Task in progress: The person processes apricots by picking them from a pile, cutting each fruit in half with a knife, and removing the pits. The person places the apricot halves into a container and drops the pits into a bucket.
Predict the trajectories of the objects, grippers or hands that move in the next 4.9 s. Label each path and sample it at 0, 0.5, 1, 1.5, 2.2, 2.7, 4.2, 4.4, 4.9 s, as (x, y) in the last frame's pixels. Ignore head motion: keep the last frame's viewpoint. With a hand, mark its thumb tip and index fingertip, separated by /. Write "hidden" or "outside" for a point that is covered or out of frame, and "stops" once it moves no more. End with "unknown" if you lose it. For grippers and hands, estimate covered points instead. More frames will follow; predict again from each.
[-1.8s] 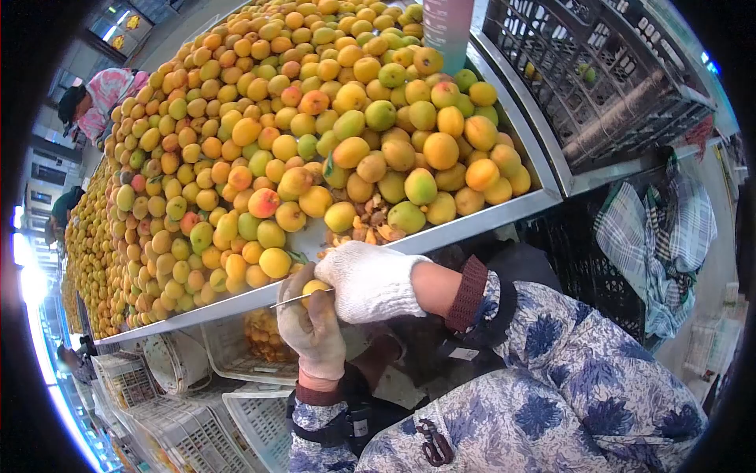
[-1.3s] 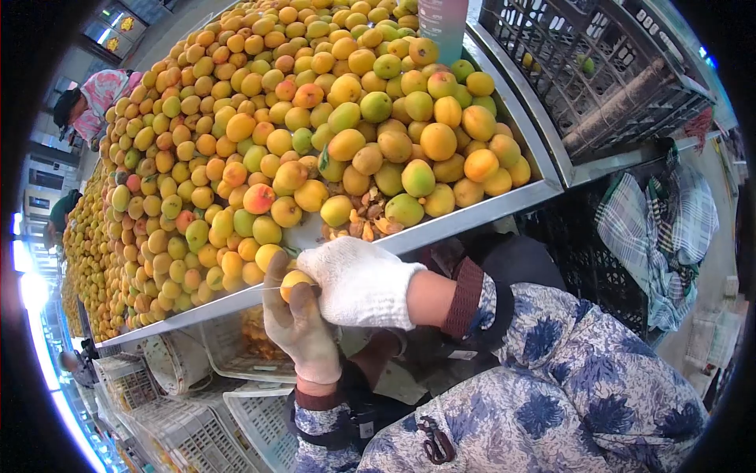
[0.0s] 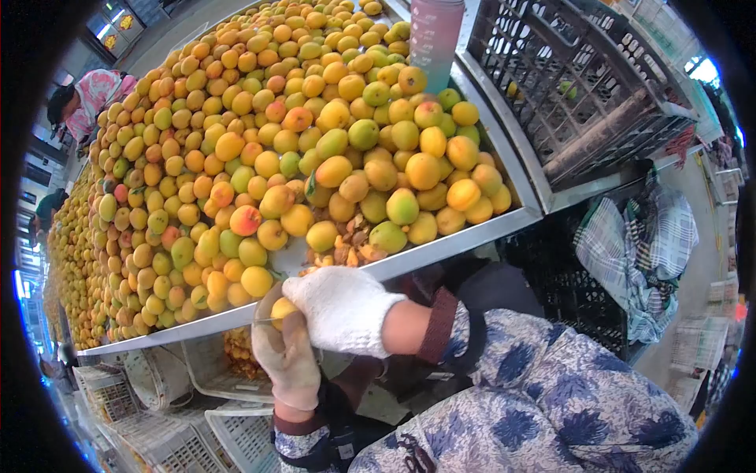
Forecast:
small knife with red handle and scoop end: (279, 317) (269, 284) (270, 316) (267, 327) (289, 332) (284, 326) (374, 190) hidden hidden
yellow apricot: (285, 312) (267, 297) (263, 312) (264, 310) (282, 306) (283, 302) (229, 300) (178, 353) (343, 112)
left hand: (292, 310)/(283, 287) (239, 309)/(260, 277) (215, 314)/(250, 280) (223, 312)/(250, 281) (241, 300)/(275, 270) (241, 301)/(271, 269) (197, 311)/(205, 278) (174, 350)/(166, 325) (301, 96)/(311, 79)
right hand: (302, 316)/(303, 301) (283, 313)/(281, 301) (291, 324)/(290, 300) (288, 336)/(294, 316) (303, 336)/(319, 323) (305, 330)/(322, 319) (349, 165)/(347, 175) (324, 221)/(323, 224) (319, 331)/(313, 319)

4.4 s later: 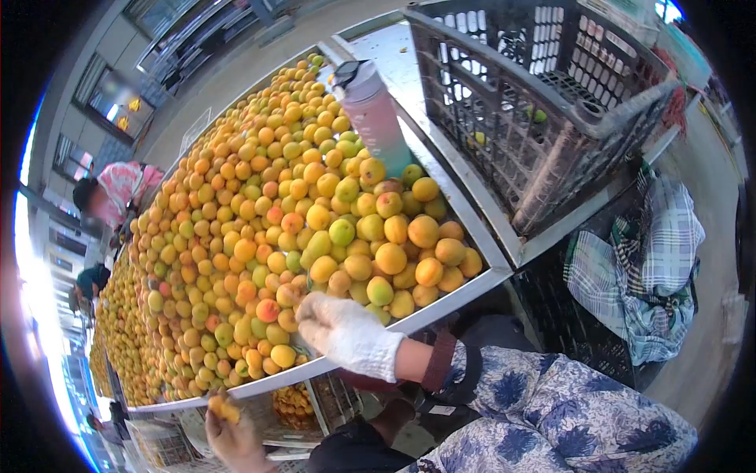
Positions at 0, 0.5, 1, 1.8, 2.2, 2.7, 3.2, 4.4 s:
small knife with red handle and scoop end: hidden hidden hidden (265, 319) (249, 331) (269, 352) (270, 368) (289, 377)
yellow apricot: (224, 409) (284, 261) hidden hidden hidden hidden hidden hidden
yellow-orange apricot: hidden hidden hidden hidden hidden (270, 375) (281, 378) (290, 391)
left hand: (221, 407)/(214, 390) (250, 267)/(260, 241) (218, 353)/(235, 336) (240, 373)/(232, 368) (260, 361)/(243, 349) (238, 384)/(256, 350) (253, 374)/(278, 362) (264, 389)/(286, 380)
right hand: (303, 324)/(307, 322) (324, 392)/(321, 383) (327, 374)/(319, 363) (288, 342)/(277, 323) (276, 348)/(266, 328) (282, 377)/(268, 334) (295, 383)/(268, 347) (306, 394)/(292, 373)

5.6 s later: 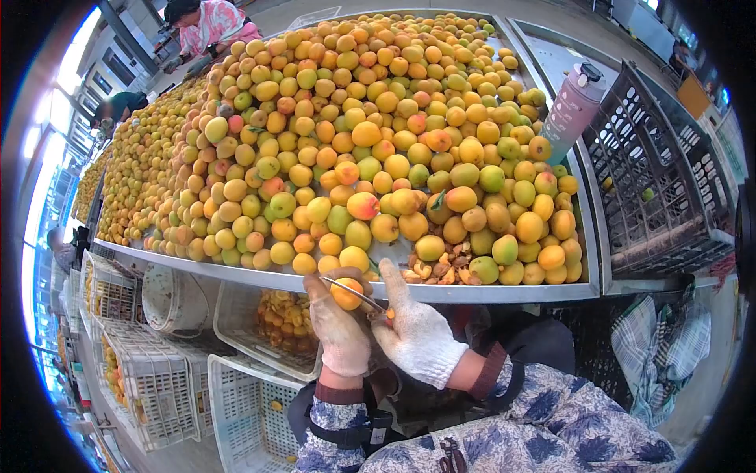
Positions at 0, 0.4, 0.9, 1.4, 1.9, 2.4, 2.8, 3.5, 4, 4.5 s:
small knife with red handle and scoop end: (366, 300) (370, 304) (364, 281) (372, 290) (362, 288) (362, 296) (363, 300) (362, 308) (368, 314) (374, 312)
yellow-orange apricot: (346, 293) (354, 299) (353, 290) (350, 283) (348, 287) (351, 288) (349, 289) (382, 307) (382, 316) (374, 303)
left hand: (300, 276)/(352, 273) (310, 285)/(359, 280) (368, 291)/(352, 265) (354, 282)/(353, 261) (333, 279)/(346, 258) (332, 281)/(349, 261) (333, 287)/(353, 267) (405, 314)/(385, 293) (408, 319)/(384, 308) (380, 301)/(375, 280)
right hand: (382, 324)/(392, 263) (378, 325)/(389, 266) (380, 316)/(381, 264) (384, 319)/(387, 270) (377, 318)/(381, 268) (374, 318)/(384, 262) (375, 321)/(383, 265) (389, 319)/(393, 294) (386, 330)/(379, 317) (383, 323)/(381, 303)

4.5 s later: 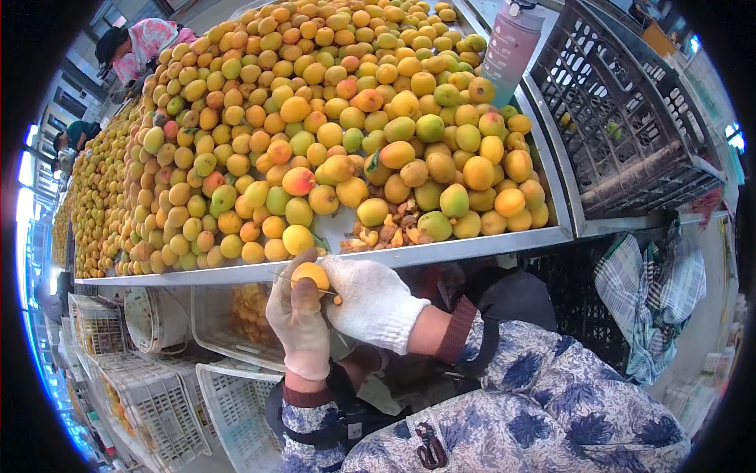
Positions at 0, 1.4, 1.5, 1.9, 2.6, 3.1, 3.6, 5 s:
small knife with red handle and scoop end: (317, 290) (330, 274) (327, 275) (319, 324) (313, 313) (424, 188) (421, 207) (384, 224)
yellow-orange apricot: (310, 280) (320, 270) (316, 274) (301, 285) (306, 282) (359, 297) (375, 307) (362, 344)
left hand: (310, 277)/(312, 255) (288, 266)/(321, 249) (276, 257)/(318, 249) (249, 256)/(294, 246) (263, 261)/(301, 239) (336, 264)/(370, 256) (358, 268)/(387, 279) (339, 278)/(384, 325)
right hand: (327, 300)/(323, 279) (334, 278)/(321, 248) (329, 276)/(309, 245) (322, 321)/(288, 291) (315, 304)/(285, 272) (422, 144)/(380, 144) (363, 225)/(350, 211) (381, 182)/(368, 214)

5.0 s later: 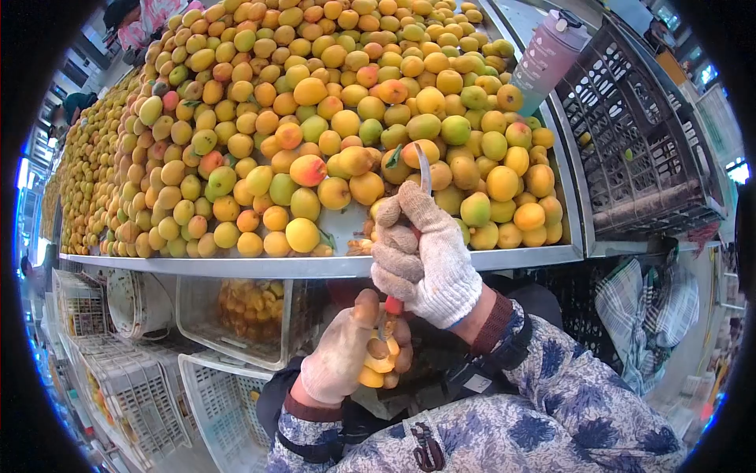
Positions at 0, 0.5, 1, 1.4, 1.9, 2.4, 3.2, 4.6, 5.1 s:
small knife with red handle and scoop end: (413, 231) (403, 240) (436, 256) (338, 305) (329, 309) (359, 290) (332, 266) (352, 253) (315, 261)
yellow-orange apricot: (379, 359) (376, 366) (364, 324) (343, 310) (316, 292) (248, 302) hidden hidden hidden
small orange apricot: (248, 221) (248, 221) (248, 221) (248, 221) (248, 221) (248, 221) (248, 221) (324, 267) (302, 281)
left hand: (361, 288)/(399, 337) (354, 289)/(399, 346) (327, 274)/(383, 295) (286, 266)/(352, 263) (274, 266)/(330, 270) (199, 276)/(233, 270) (215, 252)/(210, 242) (318, 270)/(336, 248) (262, 268)/(309, 253)
right hand: (414, 184)/(398, 218) (409, 191)/(390, 224) (370, 262)/(359, 237) (336, 320)/(312, 281) (323, 325)/(319, 299) (352, 298)/(352, 285) (364, 288)/(348, 254) (364, 291)/(354, 240) (335, 295)/(323, 230)

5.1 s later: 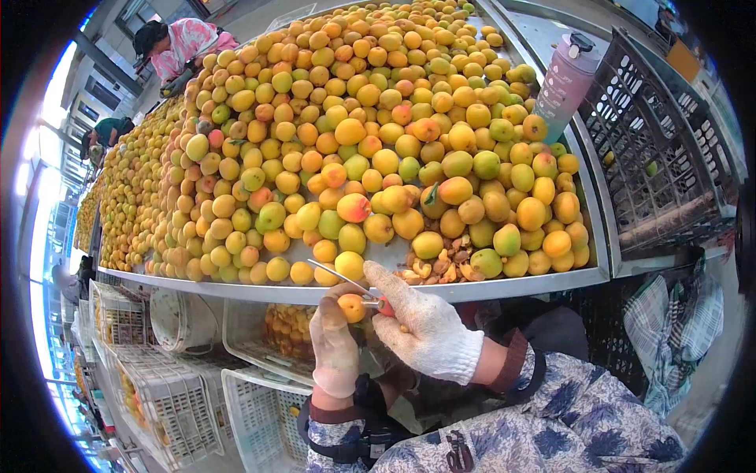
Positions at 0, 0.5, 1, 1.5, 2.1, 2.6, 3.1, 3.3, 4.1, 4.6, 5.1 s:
small knife with red handle and scoop end: (364, 292) (363, 301) (367, 314) (364, 306) (366, 320) (362, 324) (352, 301) (356, 309) (361, 306) (370, 322) (363, 317)
small orange apricot: (351, 309) (367, 314) (369, 321) (359, 324) (330, 310) (334, 315) (333, 299) (337, 306) (350, 298) (350, 306) (381, 317)
left hand: (318, 299)/(357, 284) (345, 304)/(371, 297) (343, 305)/(374, 307) (332, 306)/(362, 310) (278, 302)/(339, 295) (282, 310)/(340, 297) (319, 298)/(335, 274) (342, 306)/(328, 276) (330, 301)/(350, 280) (355, 305)/(349, 285) (409, 328)/(375, 297)
right hand: (381, 321)/(371, 266) (386, 330)/(382, 268) (385, 339)/(387, 279) (372, 338)/(366, 293) (369, 341)/(385, 282) (368, 348)/(379, 290) (360, 331)/(369, 278) (363, 338)/(369, 281) (366, 329)/(363, 279) (367, 334)/(365, 279) (391, 331)/(390, 309)

